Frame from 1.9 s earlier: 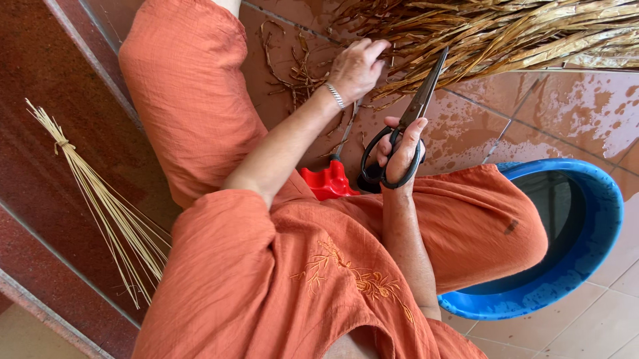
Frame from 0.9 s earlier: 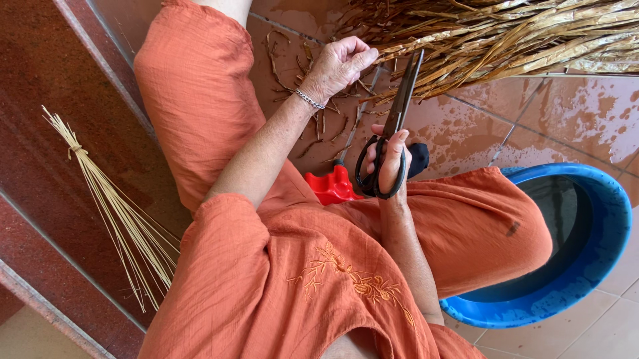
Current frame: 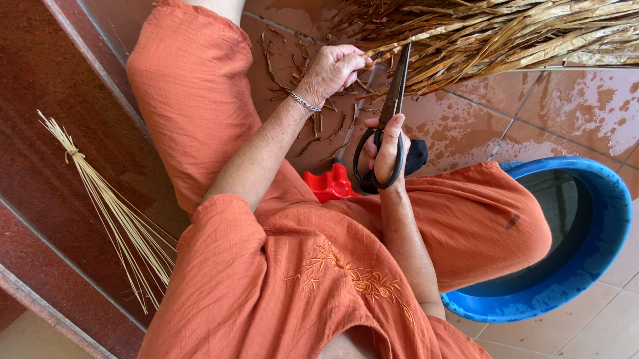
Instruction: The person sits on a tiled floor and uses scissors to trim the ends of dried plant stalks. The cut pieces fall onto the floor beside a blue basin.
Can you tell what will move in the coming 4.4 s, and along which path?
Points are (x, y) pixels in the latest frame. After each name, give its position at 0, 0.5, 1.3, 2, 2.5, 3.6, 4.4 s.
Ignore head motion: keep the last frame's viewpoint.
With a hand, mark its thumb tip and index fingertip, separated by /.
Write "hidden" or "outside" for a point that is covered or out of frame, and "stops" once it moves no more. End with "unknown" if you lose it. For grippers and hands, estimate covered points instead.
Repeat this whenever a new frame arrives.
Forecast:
black-handled metal scissors: (390, 118) (372, 123) (405, 112) (410, 125) (409, 124) (411, 120) (405, 120)
dried tan plant stalk: (413, 39) (393, 45) (418, 33) hidden hidden hidden hidden
left hand: (363, 59)/(370, 66) (342, 61)/(341, 68) (327, 100)/(323, 92) (416, 56)/(412, 56) (390, 68)/(396, 62) (372, 69)/(380, 66) (428, 34)/(422, 37)
right hand: (403, 118)/(369, 124) (380, 128)/(357, 127) (426, 116)/(383, 114) (428, 125)/(387, 125) (427, 125)/(387, 127) (432, 121)/(388, 122) (419, 123)/(383, 123)

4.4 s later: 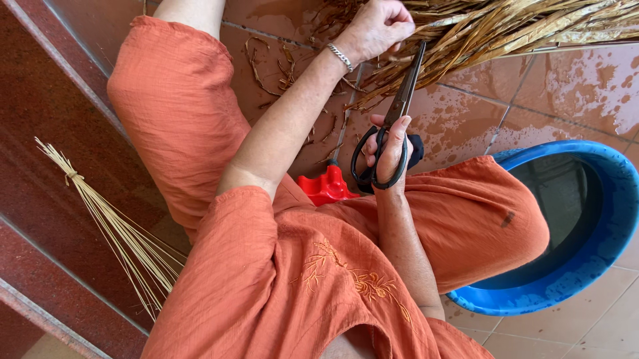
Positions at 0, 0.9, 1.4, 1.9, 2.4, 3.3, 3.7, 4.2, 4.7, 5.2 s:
black-handled metal scissors: (395, 116) (389, 113) (394, 116) (395, 119) (394, 119) (349, 140) (346, 141) (344, 138) (342, 139) (346, 127)
pale dried plant stalk: hidden hidden (401, 41) (391, 51) (386, 54) (374, 58) (376, 63) (376, 59) (374, 57) hidden
thin brown plant stalk: hidden hidden hidden hidden (384, 46) (370, 42) (369, 40) (370, 41) (369, 39) (368, 46)
left hand: (413, 26)/(408, 31) (363, 83)/(368, 77) (372, 56)/(369, 43) (354, 68)/(362, 64) (340, 66)/(348, 67) (320, 80)/(322, 54) (320, 79)/(317, 59) (320, 82)/(317, 62) (324, 78)/(318, 65) (324, 90)/(324, 75)
right hand: (409, 118)/(374, 121) (404, 117)/(369, 117) (412, 118)/(373, 121) (413, 119)/(374, 124) (407, 120)/(372, 122) (354, 147)/(340, 153) (347, 146)/(332, 159) (353, 140)/(329, 155) (343, 149)/(333, 155) (354, 134)/(331, 140)

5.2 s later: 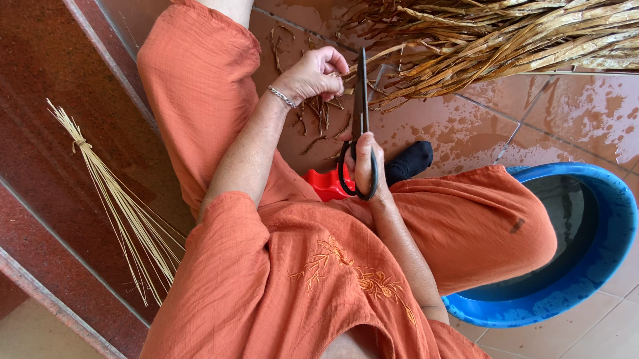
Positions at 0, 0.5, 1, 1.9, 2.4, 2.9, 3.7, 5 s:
black-handled metal scissors: (361, 126) (390, 123) (389, 131) (390, 119) (394, 118) (394, 123) (388, 118) (392, 121)
left hand: (342, 87)/(343, 72) (352, 109)/(352, 106) (416, 53)/(410, 45) (362, 71)/(364, 73) (351, 91)/(341, 90) (424, 37)/(419, 39) (367, 70)/(364, 76) (351, 75)/(349, 76)
right hand: (369, 134)/(343, 137) (415, 121)/(368, 128) (410, 132)/(368, 136) (404, 121)/(370, 126) (407, 118)/(371, 127) (405, 123)/(374, 130) (395, 124)/(369, 127) (407, 122)/(371, 130)

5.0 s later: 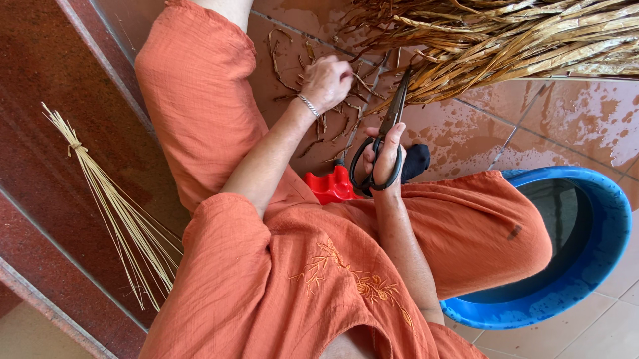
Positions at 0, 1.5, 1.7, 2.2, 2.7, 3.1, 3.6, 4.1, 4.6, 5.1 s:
black-handled metal scissors: (389, 125) (368, 124) (381, 120) (393, 129) (407, 120) (408, 123) (405, 124) (382, 126) (378, 131) (378, 115)
left hand: (348, 78)/(347, 79) (345, 84)/(344, 89) (336, 89)/(341, 78) (414, 47)/(406, 28) (402, 96)/(405, 89) (392, 40)/(402, 19) (381, 58)/(383, 59) (378, 49)/(374, 58) (363, 67)/(365, 63) (365, 74)/(368, 68)
right hand: (405, 126)/(369, 134) (373, 125)/(351, 138) (392, 122)/(361, 130) (405, 132)/(372, 135) (425, 125)/(382, 123) (424, 127)/(384, 125) (416, 130)/(381, 128) (394, 134)/(361, 130) (383, 140)/(358, 139) (382, 120)/(363, 122)

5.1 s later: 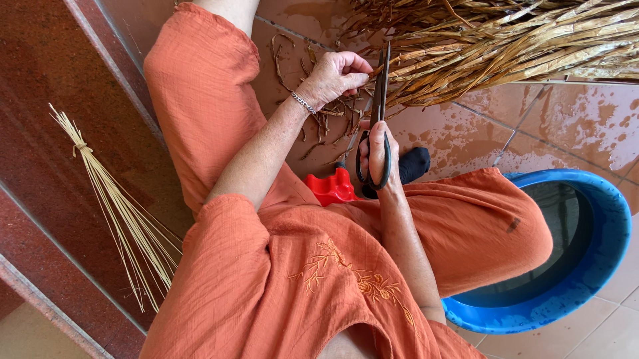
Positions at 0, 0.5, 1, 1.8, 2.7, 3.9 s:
black-handled metal scissors: (378, 118) (385, 139) (376, 123) (393, 134) (392, 122) (401, 116)
left hand: (366, 78)/(369, 73) (364, 69)/(361, 60) (366, 80)/(359, 74) (379, 61)/(379, 52) (378, 95)/(374, 92) (394, 70)/(390, 73)
right hand: (383, 123)/(364, 125) (390, 147)/(363, 146) (379, 125)/(356, 133) (408, 137)/(372, 137) (408, 126)/(371, 129) (412, 122)/(380, 120)

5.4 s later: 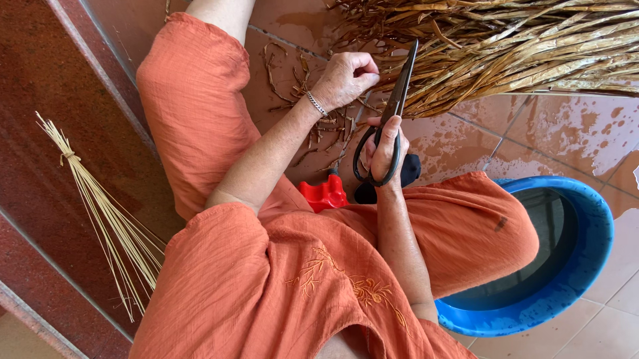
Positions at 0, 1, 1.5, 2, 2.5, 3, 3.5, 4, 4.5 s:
black-handled metal scissors: (392, 114) (399, 124) (403, 127) (413, 130) (404, 119) (412, 115) (399, 131) (396, 127) (396, 123)
left hand: (376, 78)/(373, 78) (431, 24)/(435, 18) (418, 34)/(418, 34) (468, 17)/(473, 10) (421, 47)/(423, 38) (382, 78)/(382, 78) (405, 43)/(407, 38) (402, 50)/(400, 46) (415, 51)/(406, 51)
right hand: (399, 119)/(371, 122) (411, 127)/(377, 127) (415, 132)/(381, 127) (427, 133)/(390, 125) (423, 125)/(385, 113) (424, 119)/(388, 115) (415, 133)/(377, 133) (408, 130)/(373, 133) (403, 129)/(374, 127)

